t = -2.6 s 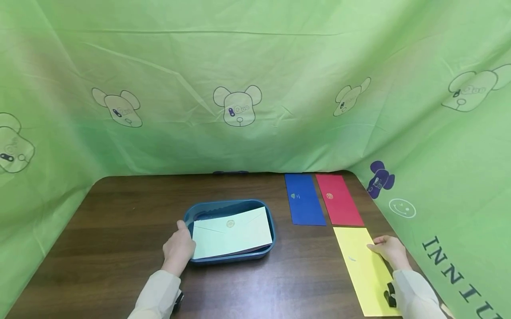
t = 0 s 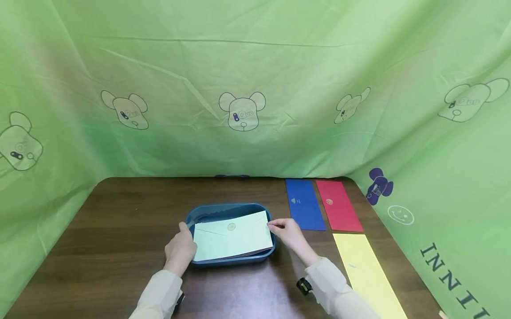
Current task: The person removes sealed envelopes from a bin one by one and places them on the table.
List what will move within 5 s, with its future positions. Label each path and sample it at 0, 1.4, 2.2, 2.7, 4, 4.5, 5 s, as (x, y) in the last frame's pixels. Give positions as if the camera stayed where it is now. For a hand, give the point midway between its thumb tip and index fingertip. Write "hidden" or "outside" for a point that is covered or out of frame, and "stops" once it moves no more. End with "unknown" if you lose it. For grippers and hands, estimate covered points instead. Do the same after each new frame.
pale green envelope: (232, 236) (231, 231) (236, 228) (258, 222) (268, 223) (287, 216) (318, 230)
right hand: (274, 228) (269, 222) (268, 227) (292, 220) (300, 224) (316, 217) (344, 225)

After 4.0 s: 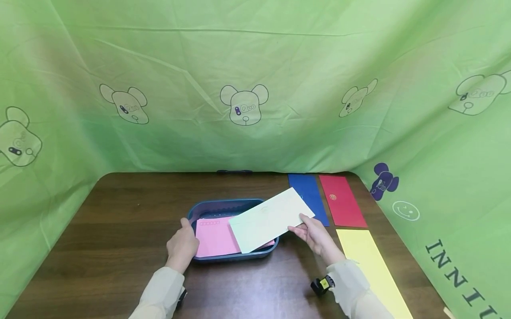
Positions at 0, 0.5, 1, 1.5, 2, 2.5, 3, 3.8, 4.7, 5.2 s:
pale green envelope: (271, 220) (289, 212) (321, 227) (323, 274) (324, 274) (327, 272) stops
right hand: (303, 220) (320, 214) (348, 222) (345, 257) (340, 253) (342, 251) (342, 252) (341, 253) (322, 239) (281, 220)

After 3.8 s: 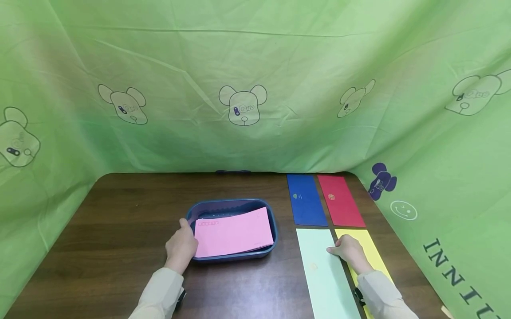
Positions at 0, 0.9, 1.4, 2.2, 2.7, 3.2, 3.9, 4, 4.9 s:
pink envelope: (234, 234) (234, 234) (234, 234) (234, 234) (234, 235) (234, 235) (237, 235) (237, 235) (210, 208)
left hand: (190, 232) (190, 232) (191, 232) (191, 227) (211, 227) (210, 228) (207, 219) (208, 219) (169, 207)
right hand: (339, 252) (320, 238) (280, 220) (276, 221) stops

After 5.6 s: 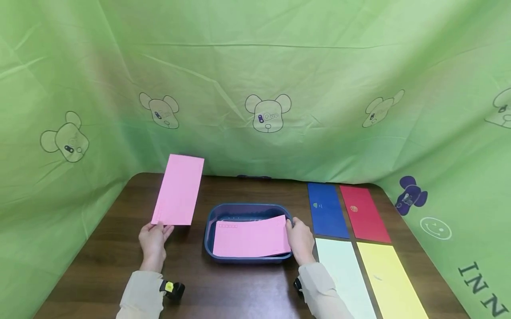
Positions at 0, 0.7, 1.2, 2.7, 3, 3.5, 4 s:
pink envelope: (179, 190) (196, 206) (197, 206) stops
left hand: (160, 223) (177, 231) (183, 230) (184, 228) (188, 218) (232, 227) (233, 234)

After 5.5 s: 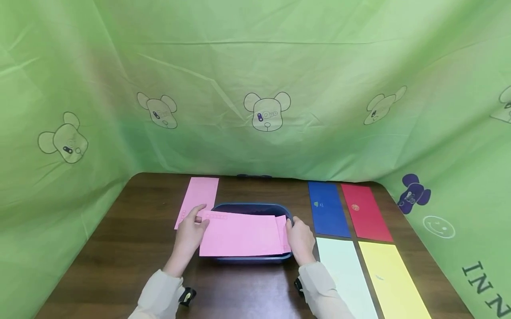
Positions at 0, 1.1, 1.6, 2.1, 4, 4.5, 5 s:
pink envelope: (241, 234) (199, 255) (165, 255) (173, 272) (180, 277) (184, 268) (184, 268)
left hand: (210, 216) (165, 265) (132, 288) (145, 310) (155, 309) (202, 253) (245, 237)

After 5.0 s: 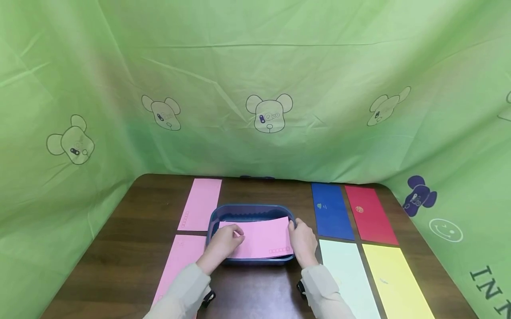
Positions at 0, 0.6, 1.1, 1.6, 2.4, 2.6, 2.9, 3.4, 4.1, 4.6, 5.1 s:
pink envelope: (254, 239) (255, 239) (254, 240) (254, 239) (253, 239) (249, 233) (245, 225) (233, 221) (227, 221) (222, 247) (225, 246)
left hand: (247, 238) (239, 225) (237, 224) (241, 222) (227, 232) (223, 234) (218, 227) (210, 218) (197, 204) (200, 221) (215, 251)

